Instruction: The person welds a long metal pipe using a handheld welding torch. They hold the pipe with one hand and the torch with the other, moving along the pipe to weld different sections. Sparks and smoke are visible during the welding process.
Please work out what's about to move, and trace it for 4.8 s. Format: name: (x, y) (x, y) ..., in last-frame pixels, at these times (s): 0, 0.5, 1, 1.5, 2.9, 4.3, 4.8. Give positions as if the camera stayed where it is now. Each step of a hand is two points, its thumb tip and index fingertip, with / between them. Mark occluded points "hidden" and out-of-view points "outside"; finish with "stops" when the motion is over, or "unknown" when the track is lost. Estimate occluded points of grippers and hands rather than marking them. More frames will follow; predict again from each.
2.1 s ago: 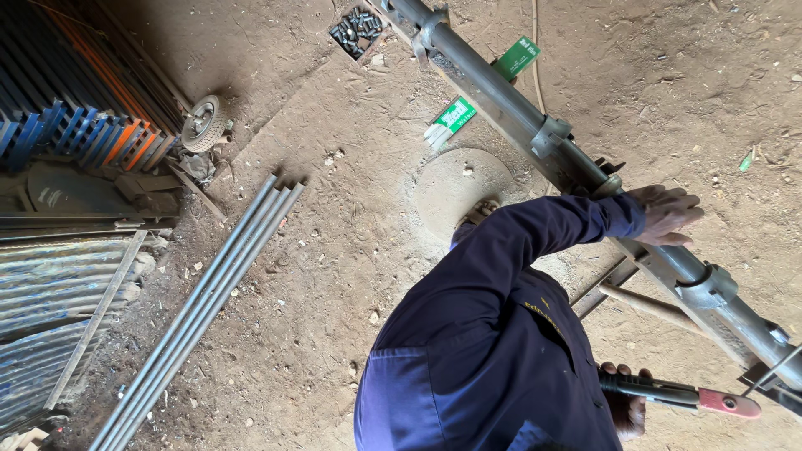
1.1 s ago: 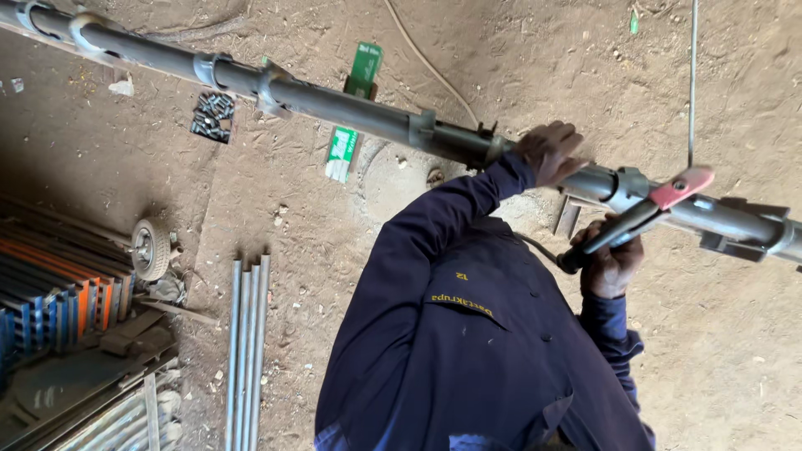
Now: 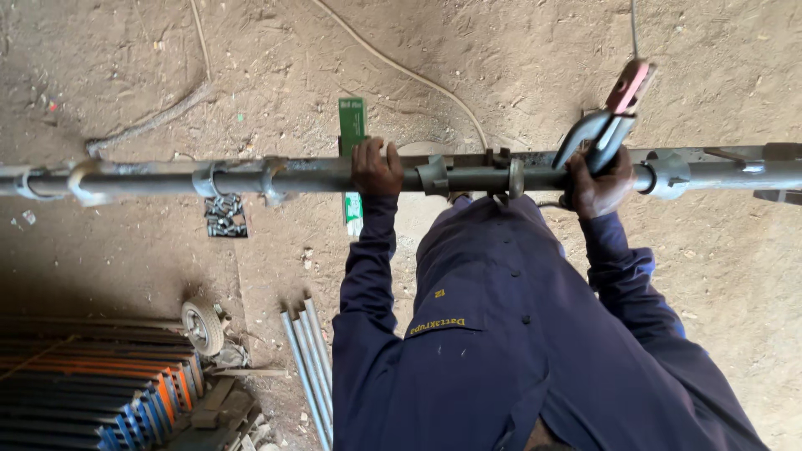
welding electrode holder with red head: (612, 125) (615, 132) (613, 139) (625, 125) (613, 104) (579, 120) (570, 122)
left hand: (390, 143)/(382, 141) (388, 148)/(381, 145) (394, 151)/(385, 148) (405, 147)/(394, 142) (399, 126)/(388, 120) (384, 136)/(376, 137) (374, 138)/(370, 139)
right hand: (579, 156)/(593, 145) (580, 159)/(595, 152) (583, 161)/(597, 158) (590, 152)/(599, 149) (583, 129)/(588, 132) (563, 148)/(581, 139) (551, 152)/(578, 137)

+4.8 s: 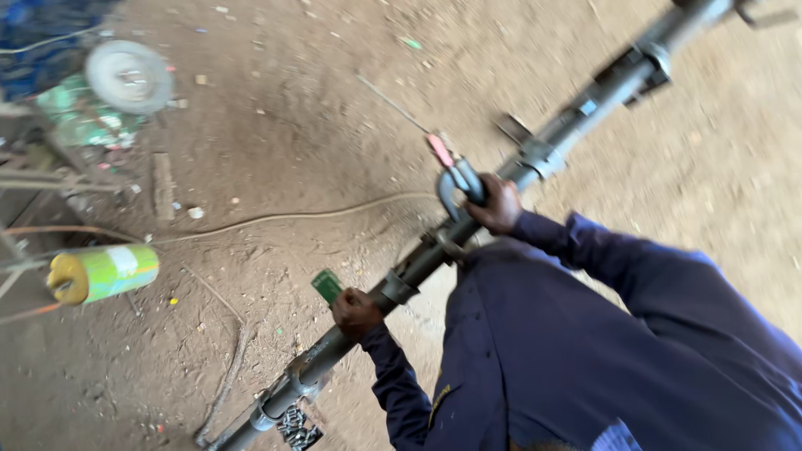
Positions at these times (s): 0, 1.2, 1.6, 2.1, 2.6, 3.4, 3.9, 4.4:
welding electrode holder with red head: (459, 177) (640, 200) (682, 220) (699, 269) (637, 300) (626, 302) stops
long metal pipe with collars: (382, 301) (383, 317) (389, 320) (388, 324) (375, 323) (361, 337) (366, 331) (372, 331)
welding cable: hidden (564, 222) (591, 228) (579, 232) (539, 255) (537, 252) (541, 249) (547, 250)
left hand: (352, 291)/(351, 294) (447, 269)/(411, 255) (458, 264)/(432, 236) (445, 261)/(426, 232) (446, 258)/(426, 224) (438, 254)/(423, 222) (443, 259)/(424, 228) (443, 258)/(427, 227)
right hand: (466, 204)/(473, 179) (646, 224)/(636, 213) (712, 252)/(673, 229) (736, 312)/(697, 272) (654, 337)/(644, 310) (638, 352)/(634, 280) stops

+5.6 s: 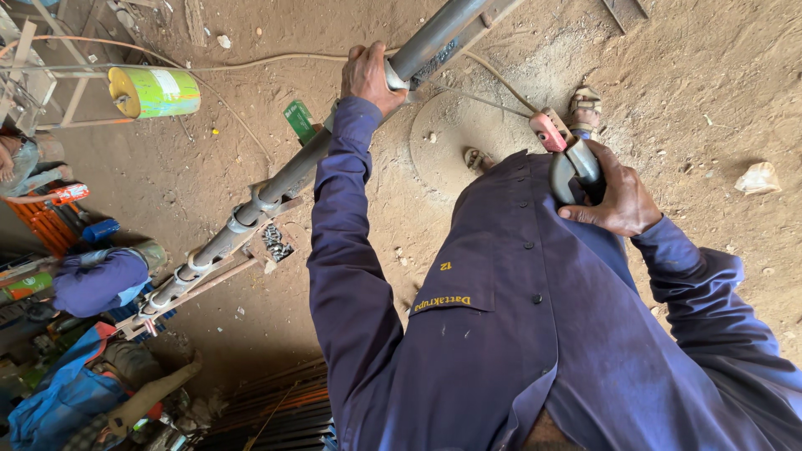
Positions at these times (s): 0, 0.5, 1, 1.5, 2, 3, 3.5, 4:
welding electrode holder with red head: (569, 162) (566, 163) (564, 163) (564, 160) (566, 160) (590, 161) (524, 128) outside
long metal pipe with collars: (311, 155) (311, 155) (311, 156) (310, 154) (308, 154) (324, 144) stops
welding cable: (504, 84) (501, 84) (503, 87) (508, 90) (507, 89) (478, 118) (480, 155) (478, 141)
left hand: (401, 91)/(383, 48) (401, 90)/(384, 50) (402, 90)/(384, 52) (404, 88)/(384, 52) (408, 75)/(398, 49) (411, 83)/(392, 44) (511, 164)/(535, 134) (496, 146)/(486, 149)
right hand: (561, 215)/(588, 139) (560, 218)/(585, 140) (558, 216)/(583, 141) (559, 216)/(585, 139) (560, 212)/(586, 137) (572, 233)/(610, 138) (524, 217)/(512, 99) outside

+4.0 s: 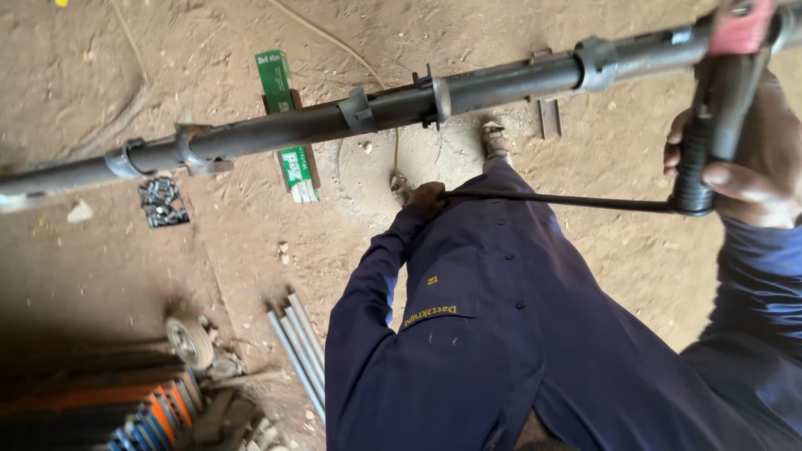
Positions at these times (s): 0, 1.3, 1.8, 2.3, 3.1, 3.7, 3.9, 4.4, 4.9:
welding electrode holder with red head: (721, 100) outside outside (649, 3) (648, 3) (696, 66) (640, 157) (562, 250) (545, 251)
welding cable: (470, 194) (527, 181) (526, 183) (522, 186) (520, 191) (502, 205) (470, 234) (433, 276) (431, 284)
left hand: (457, 195)/(447, 193) (507, 198)/(498, 195) (506, 201)/(500, 192) (505, 205)/(499, 195) (505, 206)/(498, 197) (472, 215)/(468, 209) (449, 232)/(439, 232) (426, 262)/(416, 260) (420, 268)/(412, 267)
right hand: (705, 169)/(716, 85) (675, 45)/outside (674, 43)/outside (669, 43)/outside (673, 46)/outside (679, 137)/(707, 32) (611, 217)/(665, 133) (529, 285)/(596, 234) (514, 288)/(575, 236)

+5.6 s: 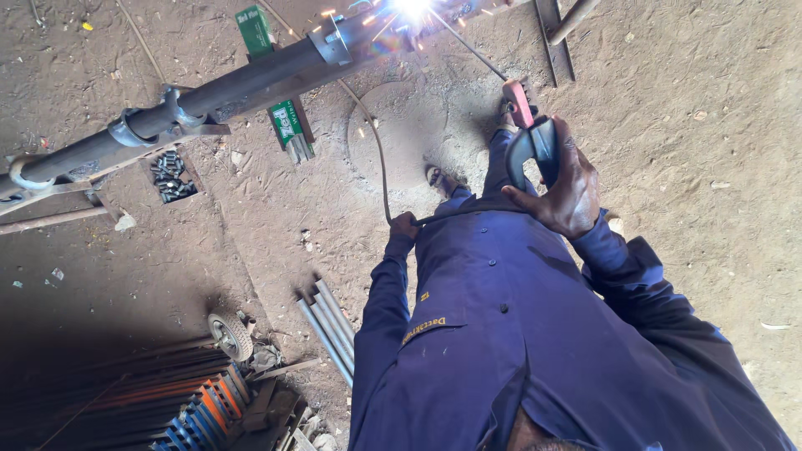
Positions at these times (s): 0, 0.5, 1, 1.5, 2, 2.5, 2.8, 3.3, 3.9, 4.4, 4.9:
welding electrode holder with red head: (530, 139) (531, 140) (528, 138) (527, 137) (523, 138) (530, 132) (540, 129) (552, 91) (554, 81) (493, 108) (400, 111)
long metal pipe with collars: (301, 59) (301, 59) (301, 59) (301, 59) (301, 59) (301, 59) (301, 59) (301, 59) (288, 59) (266, 77) (247, 68)
welding cable: (432, 218) (433, 217) (431, 215) (429, 217) (427, 216) (430, 205) (433, 204) (437, 127) (435, 101) (367, 137) (305, 142)
left hand: (428, 218)/(419, 218) (427, 217)/(418, 217) (426, 216)/(417, 216) (424, 218)/(416, 217) (425, 212)/(415, 213) (438, 202)/(424, 202) (449, 200)/(440, 190) (409, 146)/(401, 142) (358, 65)/(319, 9) (336, 78)/(295, 32) (205, 169)/(201, 171)
right hand: (506, 192)/(563, 115) (505, 192)/(562, 116) (503, 189)/(558, 114) (502, 188)/(554, 112) (502, 185)/(555, 110) (510, 186)/(558, 108) (520, 184)/(570, 114) (531, 151)/(574, 76) (527, 132)/(573, 62) (460, 153)/(519, 101) (382, 158)/(422, 89)

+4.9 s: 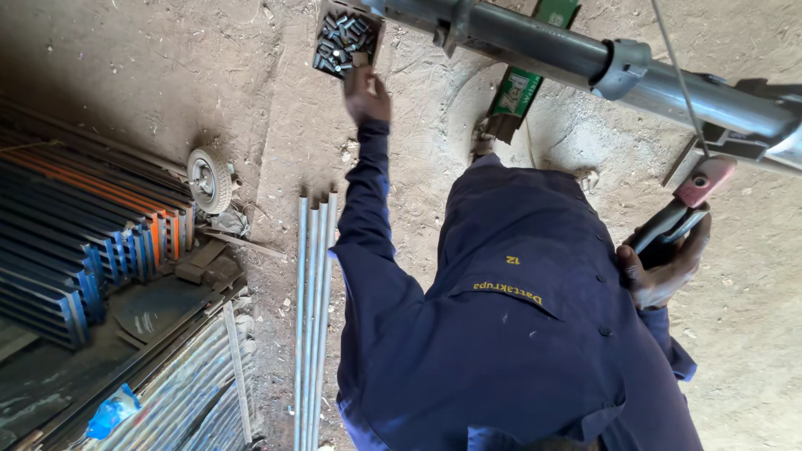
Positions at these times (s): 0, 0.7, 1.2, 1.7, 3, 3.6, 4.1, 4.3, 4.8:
welding electrode holder with red head: (674, 218) (646, 220) (657, 222) (703, 259) (721, 294) (730, 297) (750, 297) (747, 294) (747, 291)
welding cable: (530, 144) (590, 128) (647, 157) (665, 178) (664, 192) (677, 199) (691, 209) (685, 206) (685, 213)
small metal pin: hidden hidden hidden (525, 40) (679, 59) (675, 61) (675, 61) (675, 61) hidden
left hand: (376, 63)/(370, 60) outside outside (540, 41)/(547, 31) (676, 58)/(689, 57) (658, 47)/(672, 43) (530, 41)/(533, 23) stops
right hand: (623, 246)/(703, 210) (595, 245)/(679, 220) (600, 243)/(694, 222) (645, 277)/(742, 259) (662, 309)/(764, 292) (671, 317)/(776, 291) (687, 324)/outside (686, 320)/outside (682, 317)/(801, 290)

